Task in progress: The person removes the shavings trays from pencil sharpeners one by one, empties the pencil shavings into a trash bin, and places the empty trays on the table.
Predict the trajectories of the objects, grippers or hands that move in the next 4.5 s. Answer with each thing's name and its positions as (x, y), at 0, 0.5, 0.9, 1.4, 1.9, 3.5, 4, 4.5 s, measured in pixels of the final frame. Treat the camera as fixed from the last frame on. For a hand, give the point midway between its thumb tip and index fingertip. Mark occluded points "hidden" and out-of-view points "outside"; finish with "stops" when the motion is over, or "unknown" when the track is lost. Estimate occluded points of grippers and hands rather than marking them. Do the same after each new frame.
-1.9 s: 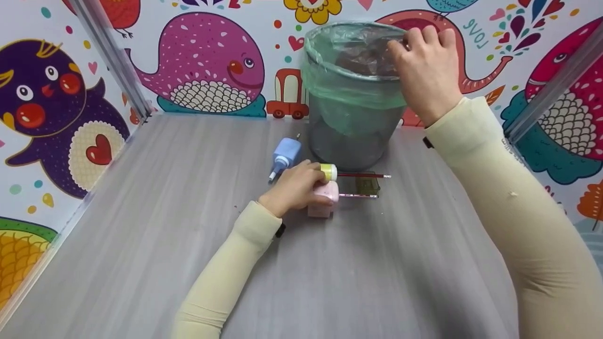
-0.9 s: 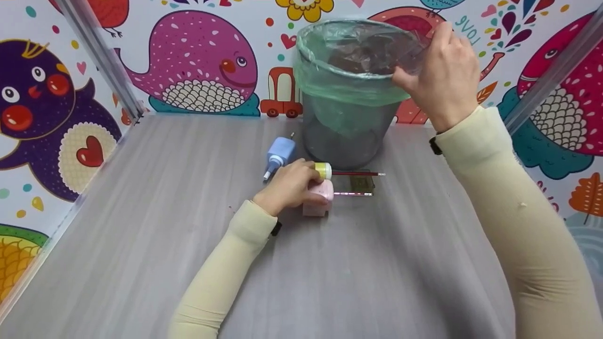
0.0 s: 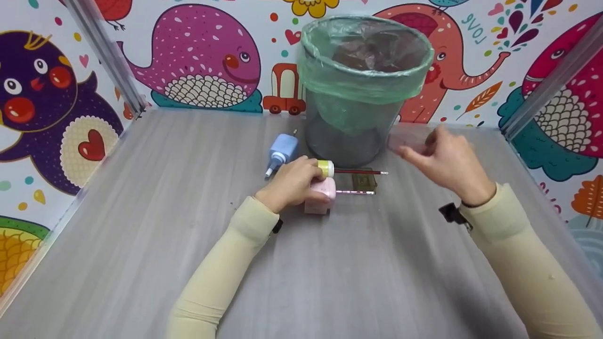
translucent pink shavings tray: (407, 141) (390, 197) (376, 203) (365, 201) (364, 200) (365, 198) stops
left hand: (326, 196) (326, 195) (326, 194) (325, 194) (326, 194) (327, 194) (295, 151) (284, 148)
right hand: (410, 154) (395, 202) (380, 219) (368, 219) (362, 213) (367, 207) (366, 199) (358, 199)

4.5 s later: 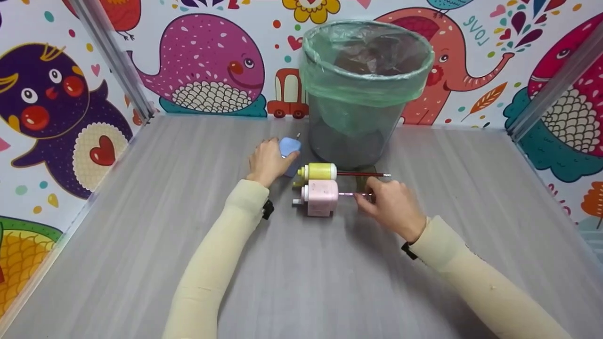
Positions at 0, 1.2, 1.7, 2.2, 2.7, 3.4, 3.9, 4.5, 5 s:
blue pencil sharpener with pencil: (288, 151) (271, 174) (272, 196) (297, 217) (315, 224) (324, 221) stops
left hand: (287, 151) (268, 173) (268, 198) (296, 216) (311, 224) (325, 222) stops
right hand: (361, 202) (332, 204) (333, 213) (330, 235) (343, 245) (355, 241) (350, 239) (346, 238) (336, 234)

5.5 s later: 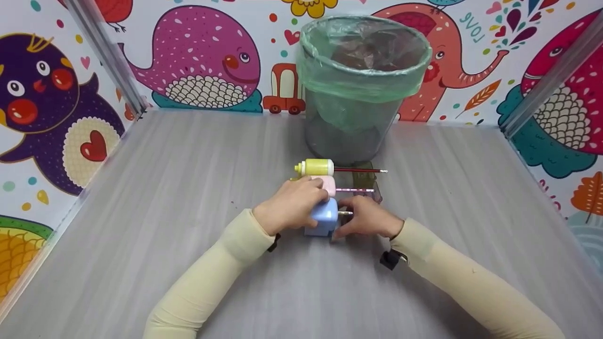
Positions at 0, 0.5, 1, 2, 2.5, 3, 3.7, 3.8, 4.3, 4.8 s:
right hand: (330, 230) (330, 233) (327, 232) (326, 233) (329, 235) (330, 234) (331, 234) (332, 234) (339, 234) (346, 234)

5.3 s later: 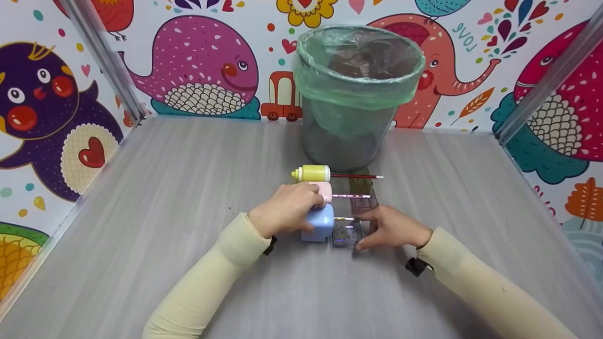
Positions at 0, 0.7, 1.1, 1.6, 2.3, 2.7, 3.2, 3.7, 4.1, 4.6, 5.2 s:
clear bluish shavings tray: (346, 234) (351, 241) (358, 236) (370, 224) (368, 179) (372, 154) (370, 141) (380, 112) (382, 97) (392, 69) (403, 55)
right hand: (352, 240) (358, 246) (366, 239) (377, 231) (374, 191) (377, 166) (374, 150) (384, 120) (389, 101) (400, 73) (402, 52)

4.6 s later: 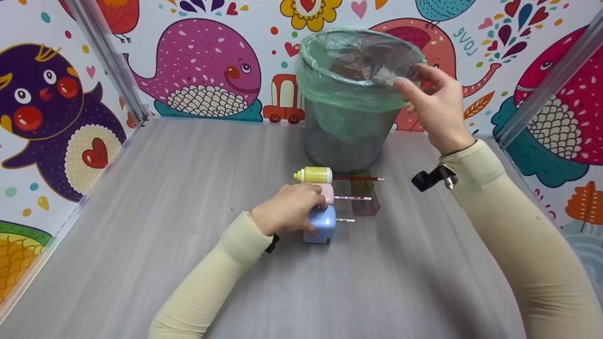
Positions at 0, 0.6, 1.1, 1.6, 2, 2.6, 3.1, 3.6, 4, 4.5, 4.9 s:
clear bluish shavings tray: (394, 73) (404, 59) (391, 59) (379, 58) (375, 59) (375, 62) (374, 64) (371, 65) (374, 64) (375, 63) (379, 64)
right hand: (402, 77) (404, 56) (395, 55) (391, 56) (389, 55) (385, 63) (384, 72) (380, 73) (381, 70) (382, 67) (386, 66)

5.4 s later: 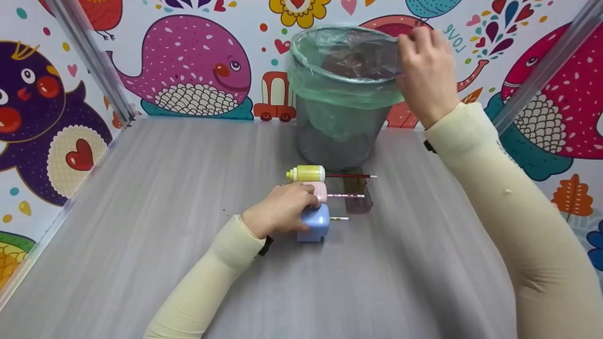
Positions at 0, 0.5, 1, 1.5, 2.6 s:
clear bluish shavings tray: (386, 57) (425, 80) (393, 172) (378, 218) (361, 225)
right hand: (399, 54) (416, 81) (395, 184) (378, 226) (363, 242)

